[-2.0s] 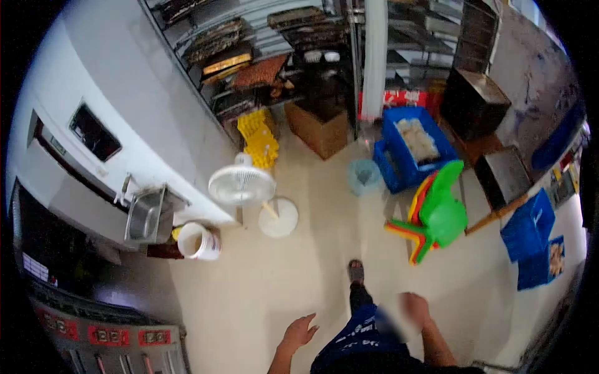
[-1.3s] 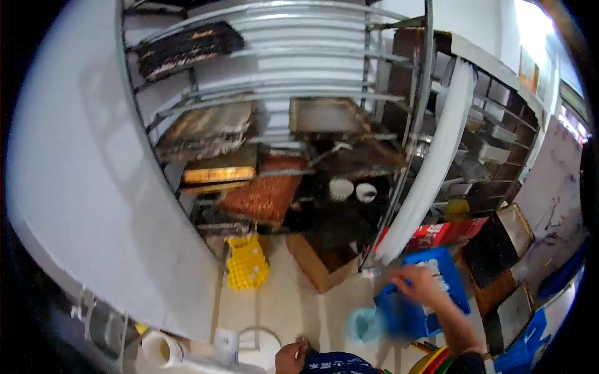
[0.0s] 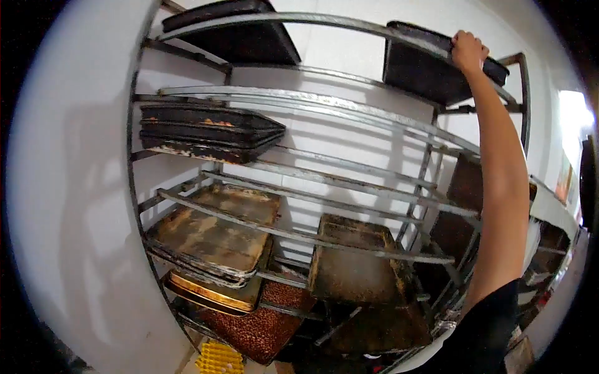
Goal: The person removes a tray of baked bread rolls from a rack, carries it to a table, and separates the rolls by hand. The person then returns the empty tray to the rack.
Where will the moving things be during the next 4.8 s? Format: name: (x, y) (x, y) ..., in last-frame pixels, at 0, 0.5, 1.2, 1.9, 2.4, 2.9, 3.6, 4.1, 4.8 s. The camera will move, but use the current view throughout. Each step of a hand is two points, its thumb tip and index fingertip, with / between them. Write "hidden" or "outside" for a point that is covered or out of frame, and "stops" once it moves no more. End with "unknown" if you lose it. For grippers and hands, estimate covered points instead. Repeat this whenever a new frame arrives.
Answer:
black baking tray: (442, 81) (458, 61) (454, 168) (97, 332) hidden hidden hidden hidden hidden
cluster of four bread rolls: hidden hidden (468, 272) outside hidden hidden hidden hidden hidden
pair of bread rolls: hidden hidden (541, 280) outside hidden hidden hidden hidden hidden

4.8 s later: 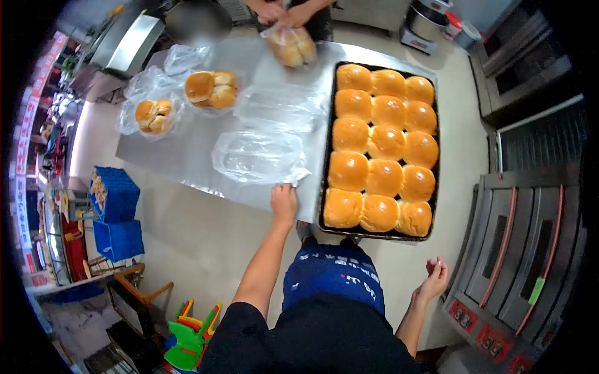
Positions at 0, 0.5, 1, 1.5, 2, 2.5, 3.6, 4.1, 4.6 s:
crumpled white tissue: (297, 177) (295, 254) (285, 246) (274, 270) (256, 253) (278, 255) (247, 242) (247, 228) (300, 197)
left hand: (292, 189)/(287, 185) (276, 254)/(278, 252) (255, 253)/(249, 244) (226, 243)/(238, 232) (239, 234)/(256, 236) (250, 235)/(267, 217) (233, 225)/(255, 211) (242, 221)/(264, 220) (297, 201)/(296, 200)
right hand: (440, 262)/(437, 257) (286, 263)/(284, 240) (294, 231)/(287, 232) (279, 265)/(269, 258) (276, 263)/(256, 254) (264, 279)/(245, 245) (259, 253)/(253, 247) (261, 223)/(259, 218) (342, 249)/(341, 242)

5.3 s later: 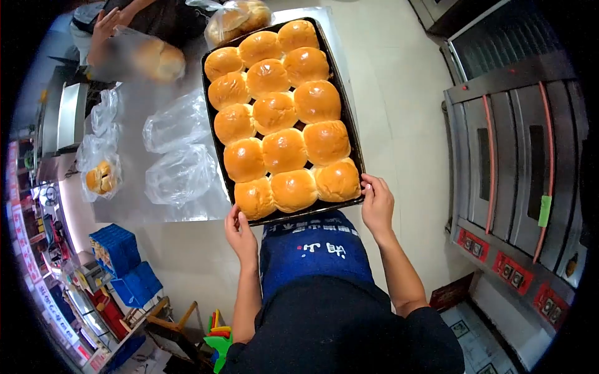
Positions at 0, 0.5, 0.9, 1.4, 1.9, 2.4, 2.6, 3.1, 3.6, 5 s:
cluster of four bread rolls: (269, 174) (268, 175) (269, 175) (266, 172) (252, 157) (265, 175) (260, 156) (258, 153) (264, 160) (247, 126)
pair of bread rolls: (332, 161) (331, 162) (329, 162) (328, 162) (331, 143) (333, 159) (327, 143) (325, 140) (327, 163) (331, 147)
left hand: (241, 213)/(237, 206) (240, 205)/(234, 198) (234, 199)/(235, 192) (215, 186)/(235, 183) (186, 176)/(222, 160) (210, 130)/(232, 129) (191, 130)/(216, 122) (200, 120)/(226, 117) (218, 141)/(235, 128) (192, 180)/(218, 145)
right hand: (368, 184)/(364, 177) (348, 179)/(358, 177) (346, 168)/(352, 180) (352, 169)/(350, 171) (382, 139)/(335, 135) (340, 102)/(321, 113) (352, 85)/(322, 94) (309, 93)/(319, 95) (279, 115)/(285, 110) unknown

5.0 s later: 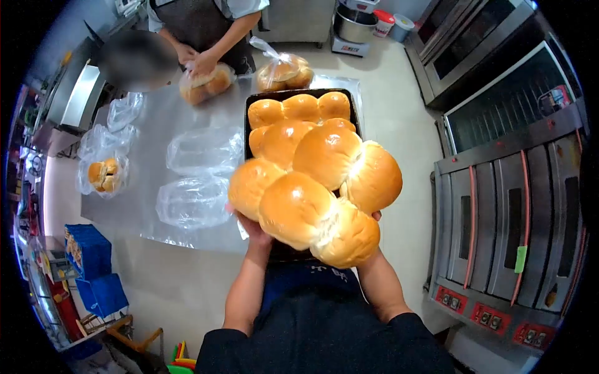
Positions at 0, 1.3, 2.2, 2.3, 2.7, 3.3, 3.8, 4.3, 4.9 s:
crumpled white tissue: (243, 225) (243, 225) (243, 225) (243, 225) (241, 224) (239, 224) (237, 224) (183, 286) (170, 284)
cluster of four bread rolls: (293, 174) (325, 200) (296, 210) (283, 212) (235, 237) (168, 337) (167, 328) stops
pair of bread rolls: (360, 204) hidden hidden hidden hidden (313, 222) stops
left hand: (245, 209)/(271, 184) (229, 266)/(295, 202) (232, 265)/(277, 215) (224, 267)/(259, 221) (185, 266)/(194, 233) (155, 333)/(159, 309) (153, 332)/(153, 310) (151, 332)/(150, 311) (159, 335)/(157, 314)

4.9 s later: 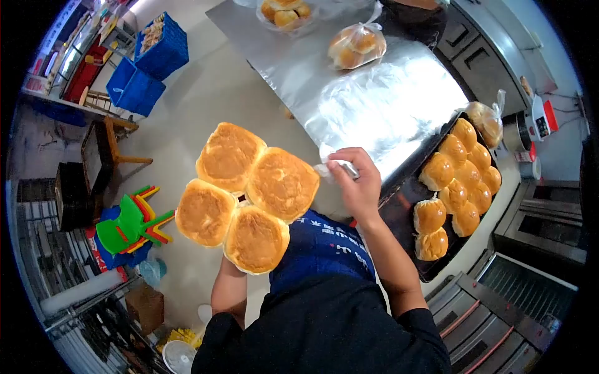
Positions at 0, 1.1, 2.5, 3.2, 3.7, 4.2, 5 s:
crumpled white tissue: (332, 165) (343, 227) (383, 182) stops
cluster of four bread rolls: (243, 197) (239, 237) (322, 154) (349, 184) (335, 161) (335, 151) (371, 198)
left hand: (221, 193)/(248, 170) (245, 223)/(266, 208) (287, 188)/(277, 138) (321, 153)/(323, 130) (309, 142)/(334, 144) (308, 129)/(336, 127) (327, 214)/(319, 158)
right hand: (329, 166)/(330, 159) (338, 225)/(330, 223) (335, 212)/(342, 167) (379, 218)/(360, 165) (387, 163)/(380, 147) (384, 150)/(375, 135) (417, 220)/(412, 182)

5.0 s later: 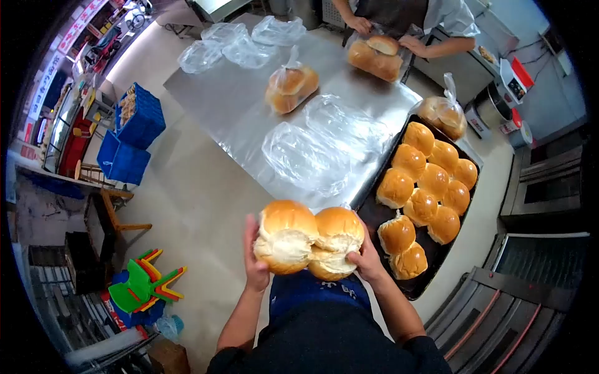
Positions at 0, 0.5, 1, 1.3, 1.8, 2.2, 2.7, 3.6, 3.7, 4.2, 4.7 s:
cluster of four bread rolls: (310, 239) (304, 162) (308, 162) (307, 156) stops
pair of bread rolls: (402, 248) (402, 248) (402, 248) (402, 248) (402, 246) (394, 252) stops
left hand: (246, 265)/(247, 218) (281, 128)/(282, 134) (287, 144)/(281, 131) (285, 140)/(277, 120) (359, 213)/(360, 209) (392, 205)/(389, 203) (402, 174)/(391, 168) (413, 139)/(413, 151) (410, 141)/(411, 150) (425, 147)/(420, 153) (422, 146)/(417, 142)
right hand: (349, 253)/(353, 213) (323, 151)/(333, 157) (323, 172)/(348, 173) (326, 172)/(343, 164) (400, 267)/(427, 246) (418, 260)/(438, 238) (461, 221)/(466, 221) (465, 186)/(466, 183) (464, 174)/(465, 170) (436, 136)/(434, 129) (477, 182)/(476, 188)

